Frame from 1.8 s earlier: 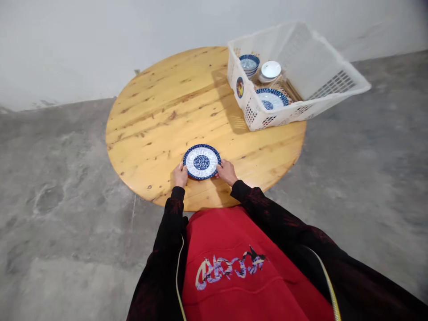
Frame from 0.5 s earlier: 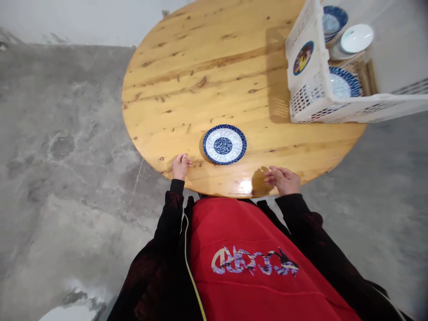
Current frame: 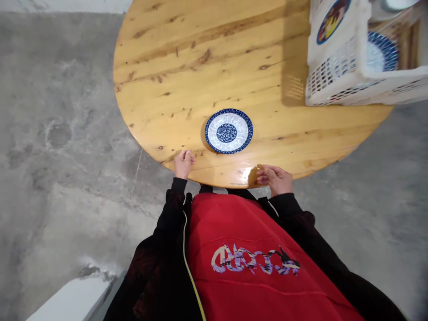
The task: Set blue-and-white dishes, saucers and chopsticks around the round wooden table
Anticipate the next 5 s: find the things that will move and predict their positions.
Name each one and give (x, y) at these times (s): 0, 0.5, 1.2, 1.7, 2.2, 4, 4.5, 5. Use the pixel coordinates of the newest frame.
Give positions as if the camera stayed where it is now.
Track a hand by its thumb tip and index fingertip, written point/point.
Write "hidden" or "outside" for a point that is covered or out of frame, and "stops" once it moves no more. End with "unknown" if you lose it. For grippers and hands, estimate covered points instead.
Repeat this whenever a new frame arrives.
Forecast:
left hand: (190, 150)/(193, 152) (212, 143)/(213, 150) (205, 142)/(206, 151) (187, 151)/(189, 156) (300, 152)/(285, 159) outside unknown
right hand: (261, 166)/(262, 167) (238, 144)/(241, 150) (244, 145)/(244, 155) (258, 158)/(260, 164) unknown

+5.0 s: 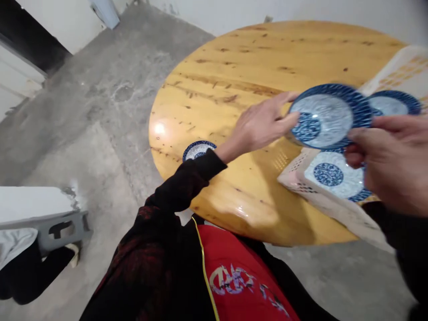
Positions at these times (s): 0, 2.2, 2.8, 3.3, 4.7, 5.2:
blue-and-white bowl: (329, 118) (202, 158) (201, 153) stops
small white saucer: (426, 133) (426, 133) (426, 133) (426, 133) (426, 133) outside
left hand: (298, 109)/(297, 104) (192, 156)/(195, 154) (210, 152)/(214, 146) (262, 167)/(262, 161) (403, 128)/(378, 132) (409, 130)/(392, 126)

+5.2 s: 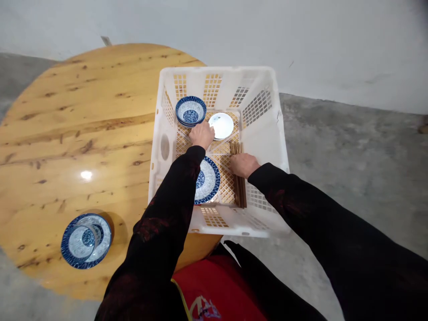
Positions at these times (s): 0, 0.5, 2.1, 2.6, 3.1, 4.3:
small white saucer: (221, 125) (224, 123) (137, 237) (134, 240) (133, 240) (121, 252)
pair of wooden chopsticks: hidden (238, 175) hidden (161, 302) (148, 276) (129, 256)
left hand: (211, 129)/(206, 127) (212, 123)/(213, 125) (130, 245)/(131, 258) (126, 248)/(127, 261) (123, 251)/(127, 262) (127, 286)/(136, 286)

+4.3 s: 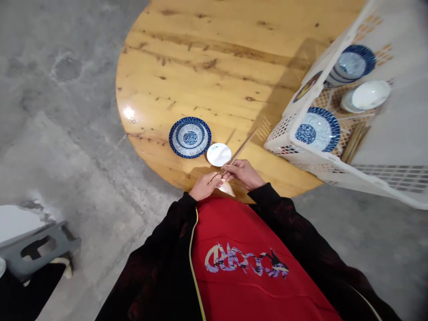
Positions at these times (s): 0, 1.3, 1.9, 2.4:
pair of wooden chopsticks: (235, 155) (217, 153) (217, 151) (214, 154)
left hand: (222, 176)/(223, 182) (212, 174)/(210, 180) (212, 172)/(212, 178) (210, 166)/(208, 173)
right hand: (219, 166)/(224, 170) (224, 169)/(227, 170) (226, 170)/(229, 171) (228, 169)/(230, 170)

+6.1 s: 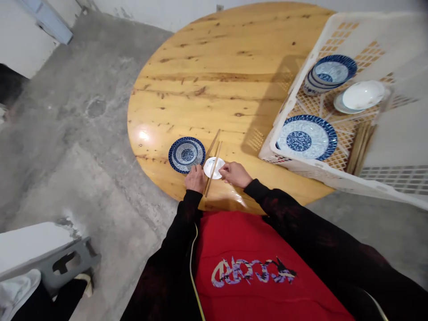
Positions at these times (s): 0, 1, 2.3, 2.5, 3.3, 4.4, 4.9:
blue-and-white plate: (303, 139) (303, 139) (303, 139) (303, 139) (303, 139) (311, 133) outside
left hand: (202, 171)/(201, 171) (207, 189)/(209, 190) (210, 188)/(208, 191) (211, 188)/(208, 189) (308, 114)/(305, 116) (301, 116)/(296, 112) (409, 92)/(384, 69)
right hand: (222, 171)/(221, 177) (213, 167)/(213, 171) (215, 167)/(212, 169) (214, 166)/(213, 170) (358, 125)/(351, 132) (336, 141)/(331, 149) unknown

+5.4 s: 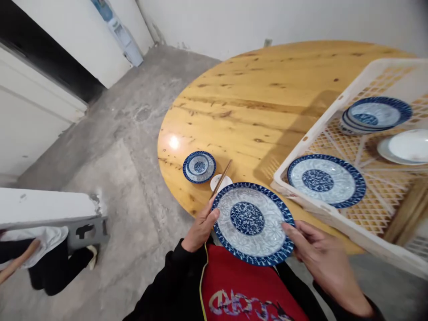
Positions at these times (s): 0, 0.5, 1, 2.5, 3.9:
blue-and-white plate: (251, 222) (198, 232) (153, 223) (174, 137) (187, 124)
left hand: (221, 210)/(222, 194) (175, 223)/(185, 208) (130, 223)/(141, 213) (168, 127)/(174, 126) (182, 117)/(184, 118)
right hand: (284, 224)/(293, 244) (213, 234)/(224, 245) (162, 217)/(174, 226) (174, 147)/(173, 148) (182, 133)/(179, 133)

